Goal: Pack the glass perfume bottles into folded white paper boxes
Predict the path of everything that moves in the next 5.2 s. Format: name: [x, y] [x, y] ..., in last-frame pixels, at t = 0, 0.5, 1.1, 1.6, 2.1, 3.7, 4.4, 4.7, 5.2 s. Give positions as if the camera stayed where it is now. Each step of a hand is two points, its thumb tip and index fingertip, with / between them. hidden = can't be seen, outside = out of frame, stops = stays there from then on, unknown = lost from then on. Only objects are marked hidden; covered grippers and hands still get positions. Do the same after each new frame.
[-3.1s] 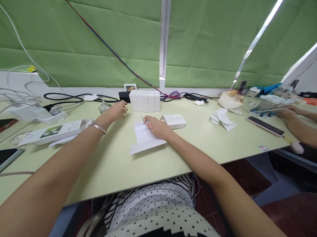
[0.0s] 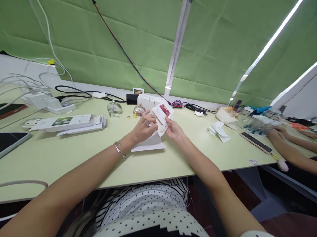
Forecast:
white cardboard liner: [150, 143] [153, 134] [141, 134] [144, 140] [145, 135] [89, 145] [82, 144] stops
white box with pink flower print: [162, 116] [181, 110] [153, 126] [153, 134] [152, 135] [61, 148] [67, 134] stops
white box with green flower print: [141, 99] [141, 99] [141, 99] [141, 99] [141, 99] [141, 99] [141, 99] [145, 98] [143, 80]
left hand: [156, 125]/[156, 130] [152, 134]/[152, 130] [147, 125]/[149, 122] [153, 129]/[150, 110] [157, 152]/[153, 135] [99, 148]/[81, 140] [139, 96]/[139, 86] [143, 101]/[145, 97] [141, 90]/[137, 71]
right hand: [165, 116]/[164, 113] [183, 110]/[178, 111] [157, 124]/[155, 123] [155, 132]/[157, 131] [165, 128]/[165, 129] [168, 127]/[167, 135] [166, 127]/[166, 134] [166, 126]/[165, 132] [167, 122]/[165, 121]

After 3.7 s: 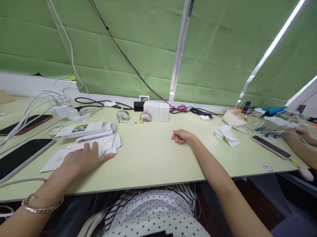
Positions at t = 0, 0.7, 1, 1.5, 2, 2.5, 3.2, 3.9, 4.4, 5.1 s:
white cardboard liner: [102, 149] [95, 148] stops
white box with pink flower print: [79, 151] [84, 140] stops
white box with green flower print: [147, 107] [147, 107] [151, 105] [147, 89] [161, 135] [161, 133] [168, 132] [167, 132] [163, 135] [189, 131]
left hand: [110, 152]/[95, 144] [145, 103]/[145, 94] [149, 107]/[151, 103] [146, 97]/[143, 81] [159, 130]/[156, 123] [156, 136]/[155, 131] [158, 138]/[160, 133] [156, 136]/[159, 136] [153, 137]/[154, 134] [152, 136]/[152, 138]
right hand: [173, 131]/[173, 139] [171, 131]/[172, 138] [172, 131]/[171, 136] [172, 126]/[170, 126] [162, 145]/[161, 127] [161, 144]/[161, 127] [170, 140]/[165, 127] [170, 141]/[165, 127] [166, 146]/[162, 129] [166, 135]/[164, 126]

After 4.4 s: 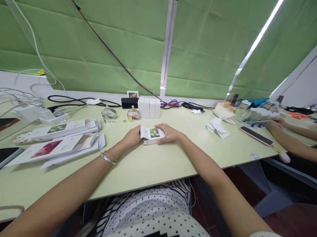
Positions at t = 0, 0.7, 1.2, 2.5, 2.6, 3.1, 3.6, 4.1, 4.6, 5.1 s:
white box with green flower print: [154, 134] [180, 128] stops
white cardboard liner: hidden [152, 135] [151, 131] [145, 156] stops
left hand: [144, 136]/[144, 133] [142, 136]/[143, 137] [140, 125]/[138, 126] [139, 127]/[139, 126] [139, 126]/[139, 125] [149, 135]/[149, 132] [149, 135]/[148, 132] [149, 136]/[146, 132] [143, 139]/[144, 131] [144, 139]/[143, 133]
right hand: [158, 144]/[154, 127] [158, 133]/[155, 123] [154, 134]/[152, 126] [145, 134]/[146, 130] [145, 133]/[146, 129] [141, 127]/[145, 126] [142, 125]/[144, 126] [155, 91]/[154, 95] [144, 128]/[139, 125] [139, 120]/[141, 117]

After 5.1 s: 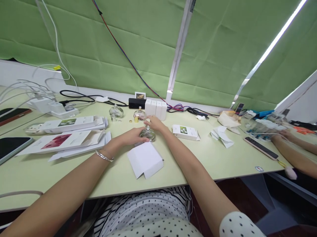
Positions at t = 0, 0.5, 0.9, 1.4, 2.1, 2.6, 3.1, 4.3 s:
white box with green flower print: [186, 132] [186, 132] [186, 132] [181, 130] [167, 124] [156, 141] [136, 140] [122, 133]
white cardboard liner: [146, 160] [146, 160] [146, 160] [150, 146] [146, 144] [136, 140] [128, 143] [112, 144]
green-tinted glass perfume bottle: [148, 134] [158, 129] [152, 119] stops
left hand: [149, 139]/[148, 133] [150, 135]/[147, 132] [151, 135]/[150, 133] [153, 142]/[154, 133] [150, 139]/[161, 127] [154, 136]/[158, 136] [142, 134]/[138, 133] [146, 127]/[148, 125]
right hand: [145, 120]/[147, 118] [160, 132]/[160, 128] [158, 119]/[159, 114] [182, 138]/[181, 124] [164, 126]/[163, 121] [145, 159]/[141, 153] [150, 136]/[144, 134] [168, 114]/[166, 108]

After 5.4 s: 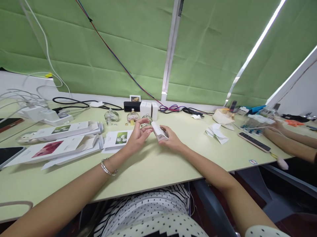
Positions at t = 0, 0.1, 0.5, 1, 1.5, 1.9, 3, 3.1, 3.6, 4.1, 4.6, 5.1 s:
white box with dark green print: [159, 132] [160, 133] [160, 138] [162, 136] [185, 134] [192, 135] stops
white cardboard liner: hidden hidden hidden hidden [168, 143] [164, 143] [159, 139] [161, 142] [132, 156] [121, 152] [121, 148] [119, 147]
clear glass perfume bottle: hidden hidden hidden hidden hidden hidden [154, 156] [154, 158] [159, 180] [157, 174] [156, 164] [154, 143]
left hand: [151, 130]/[150, 122] [152, 133]/[153, 126] [154, 138]/[159, 137] [155, 143]/[156, 142] [156, 150]/[159, 154] [161, 149]/[158, 146] [159, 144]/[161, 142] [159, 147]/[161, 143] [165, 174]/[167, 176] [160, 169]/[165, 170] [159, 156]/[161, 155] [157, 140]/[153, 129]
right hand: [157, 144]/[158, 126] [160, 142]/[157, 126] [158, 149]/[153, 132] [161, 148]/[157, 130] [189, 144]/[182, 129] [165, 151]/[160, 135] [160, 144]/[160, 135] [164, 150]/[161, 139] [146, 170]/[135, 157] [129, 156]/[127, 145] [139, 133]/[135, 134] [150, 138]/[151, 133]

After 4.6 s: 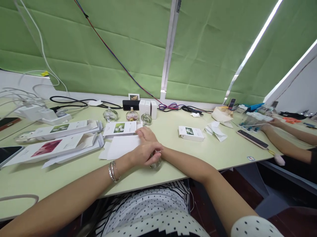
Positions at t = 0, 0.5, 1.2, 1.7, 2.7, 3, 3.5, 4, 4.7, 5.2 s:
white box with dark green print: [191, 133] [191, 133] [191, 133] [191, 133] [191, 133] [191, 133] [191, 133] [191, 133] [188, 132] [154, 123]
clear glass perfume bottle: [156, 162] [153, 141] [154, 138] [154, 138] [155, 138] [155, 139] [155, 139] [167, 128] [157, 117] hidden
left hand: [158, 153]/[161, 152] [157, 138]/[152, 127] [159, 141]/[158, 134] [159, 141]/[158, 135] [160, 141]/[159, 139] [160, 142]/[153, 140] [160, 142]/[155, 139] [159, 147]/[157, 131] [158, 147]/[157, 133] [152, 134]/[153, 125]
right hand: [138, 132]/[134, 133] [149, 136]/[150, 131] [164, 116]/[159, 115] [149, 121]/[149, 123] [151, 132]/[154, 136] [176, 100]/[170, 105] [159, 122]/[158, 121] [169, 130]/[169, 127] [193, 139]/[187, 125] [153, 123]/[156, 125]

